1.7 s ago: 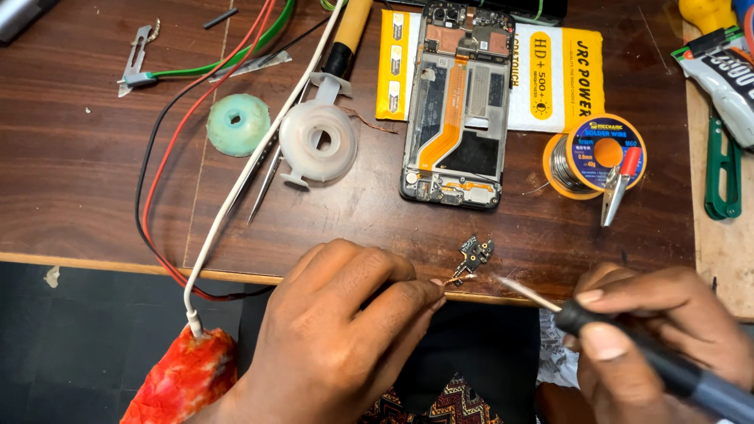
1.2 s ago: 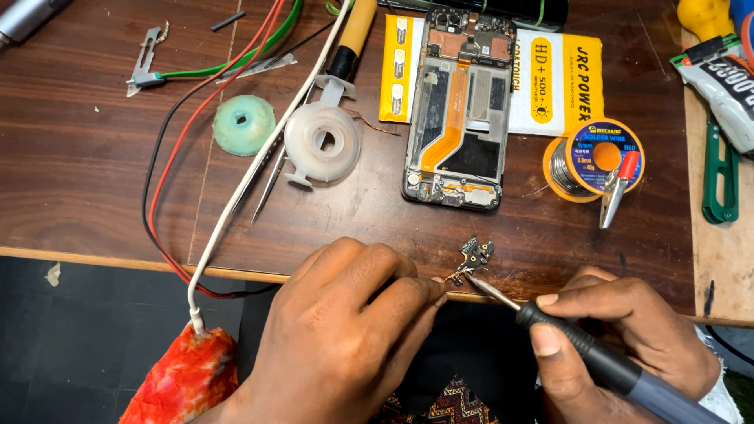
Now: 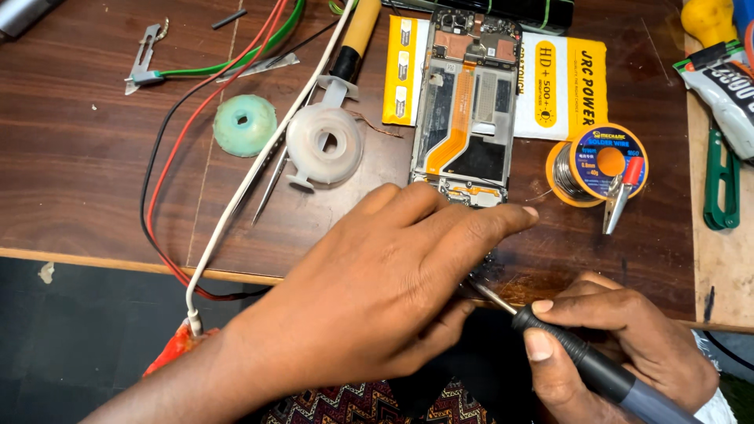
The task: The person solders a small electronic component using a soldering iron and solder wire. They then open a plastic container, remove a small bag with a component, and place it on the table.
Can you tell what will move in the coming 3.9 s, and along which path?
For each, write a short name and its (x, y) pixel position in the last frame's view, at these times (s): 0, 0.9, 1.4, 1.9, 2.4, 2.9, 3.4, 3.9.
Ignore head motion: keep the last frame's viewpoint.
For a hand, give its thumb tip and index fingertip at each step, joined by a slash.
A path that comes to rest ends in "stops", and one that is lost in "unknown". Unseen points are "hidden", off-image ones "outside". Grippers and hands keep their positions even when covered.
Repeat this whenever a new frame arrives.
left hand: (465, 314)/(524, 206) (446, 305)/(497, 208) (445, 304)/(498, 207) (445, 304)/(498, 207) (446, 303)/(496, 210) (446, 305)/(491, 212) stops

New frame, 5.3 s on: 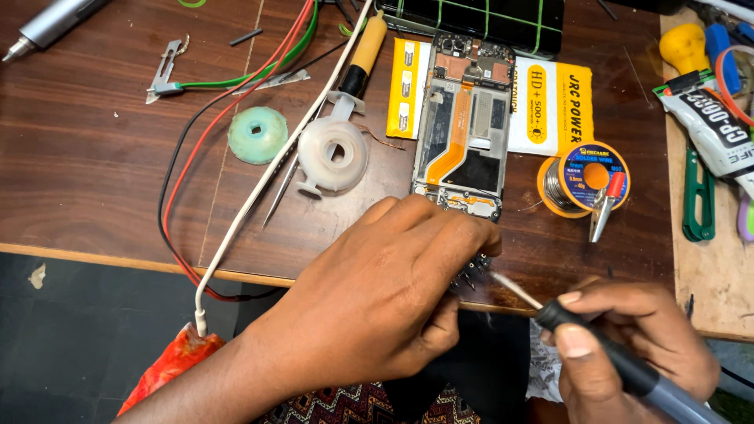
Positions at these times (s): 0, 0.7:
black and grey soldering iron: (619, 359) (646, 358)
left hand: (441, 306)/(487, 235) (429, 293)/(412, 284)
right hand: (571, 317)/(581, 306) (607, 320)/(609, 310)

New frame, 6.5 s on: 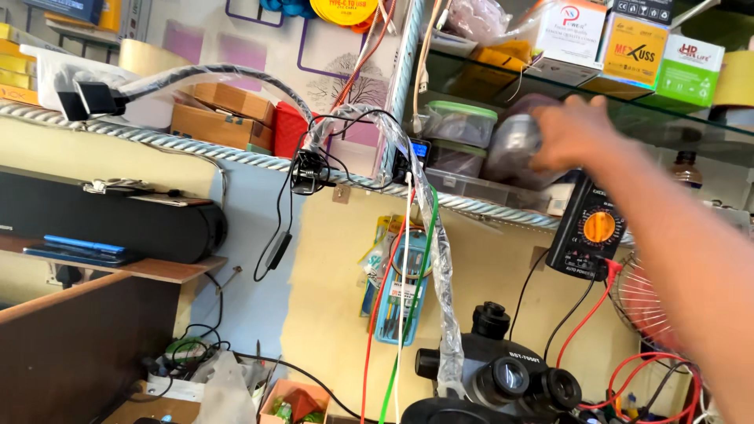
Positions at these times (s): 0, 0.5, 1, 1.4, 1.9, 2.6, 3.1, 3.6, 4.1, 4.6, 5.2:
clear plastic container: (524, 147) (610, 155) outside outside outside outside outside outside outside outside outside
translucent bluish container lid: (507, 139) (583, 129) outside outside outside outside outside stops
right hand: (526, 176)/(531, 125) (622, 179)/(622, 99) outside unknown

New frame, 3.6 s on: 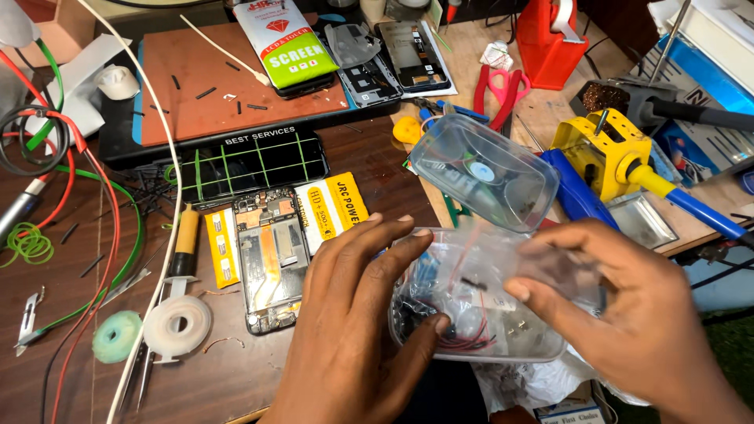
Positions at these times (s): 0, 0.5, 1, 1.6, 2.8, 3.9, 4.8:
clear zip bag with white label: (524, 265) (484, 282) (471, 289) (488, 315) (489, 360) hidden hidden
parts packet with blue and white card: hidden hidden hidden (449, 298) (463, 271) (446, 307) (443, 335)
left hand: (436, 323)/(417, 242) (455, 325)/(457, 249) (475, 372)/(453, 309) (449, 353)/(442, 345) (451, 365)/(460, 352) (447, 350)/(457, 339) (440, 355)/(430, 357)
right hand: (518, 292)/(528, 253) (527, 288)/(527, 261) (506, 328)/(520, 266) (517, 333)/(512, 283) (520, 271)/(520, 252) (511, 408)/(484, 375) (497, 352)/(494, 338)

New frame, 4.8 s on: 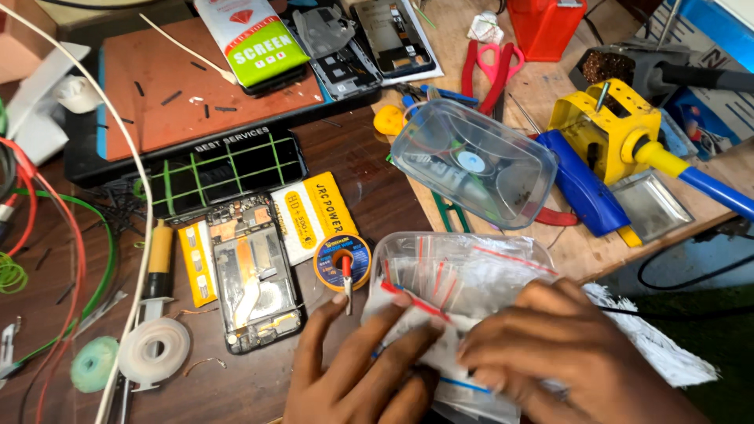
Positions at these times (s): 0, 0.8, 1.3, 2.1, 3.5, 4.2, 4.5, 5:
clear plastic container: (462, 304) (463, 305) (463, 309) (461, 309) (459, 315) (456, 321) stops
zip bag of metal connectors with handwriting: hidden hidden hidden (486, 296) (488, 277) (473, 339) (471, 352) hidden
small green-printed bag with a blue circuit part: hidden hidden hidden hidden hidden hidden (454, 309) (444, 295)
left hand: (428, 370)/(416, 372) (435, 378)/(449, 358) (428, 378)/(452, 327) (430, 392)/(450, 353) (436, 384)/(465, 330) (435, 393)/(458, 360) (439, 400)/(455, 377) (428, 401)/(425, 392)
right hand: (488, 365)/(484, 350) (506, 287)/(511, 273) (509, 310)/(511, 282) (509, 282)/(515, 268) (526, 282)/(533, 265) (494, 279)/(504, 267) (520, 276)/(523, 264) (458, 285)/(472, 267)

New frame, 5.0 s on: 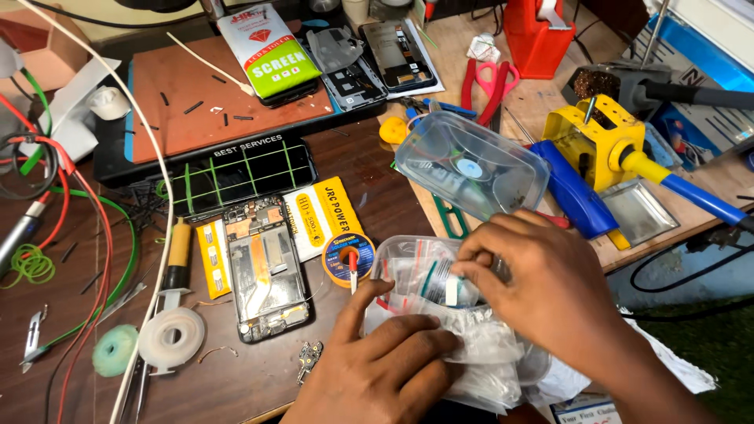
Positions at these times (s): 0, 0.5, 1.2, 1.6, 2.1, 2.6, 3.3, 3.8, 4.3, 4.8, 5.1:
small green-printed bag with a blue circuit part: (448, 286) (463, 269) (476, 254) hidden hidden hidden hidden hidden hidden hidden hidden
red-striped zip bag with black part: hidden (424, 276) (424, 276) (444, 274) (456, 299) (469, 327) (466, 331) (473, 338) hidden hidden hidden
clear zip bag with black marker letters: hidden hidden hidden hidden (445, 285) (441, 275) (441, 268) hidden hidden hidden hidden
left hand: (433, 379)/(430, 371) (435, 378)/(427, 370) (435, 375)/(426, 363) (432, 382)/(423, 363) (444, 377)/(455, 312) (437, 376)/(429, 355) (438, 381)/(436, 351) (437, 380)/(434, 355) (439, 380)/(436, 356) (410, 354)/(453, 285) (419, 351)/(447, 323)
right hand: (461, 277)/(473, 260) (497, 256)/(495, 242) (511, 241)/(505, 225) (476, 314)/(476, 299) (499, 318)/(484, 294) (465, 283)/(474, 267) (464, 287)/(470, 263) (496, 268)/(500, 237) (501, 279)/(501, 247) (496, 265)/(500, 250) (509, 253)/(516, 242)

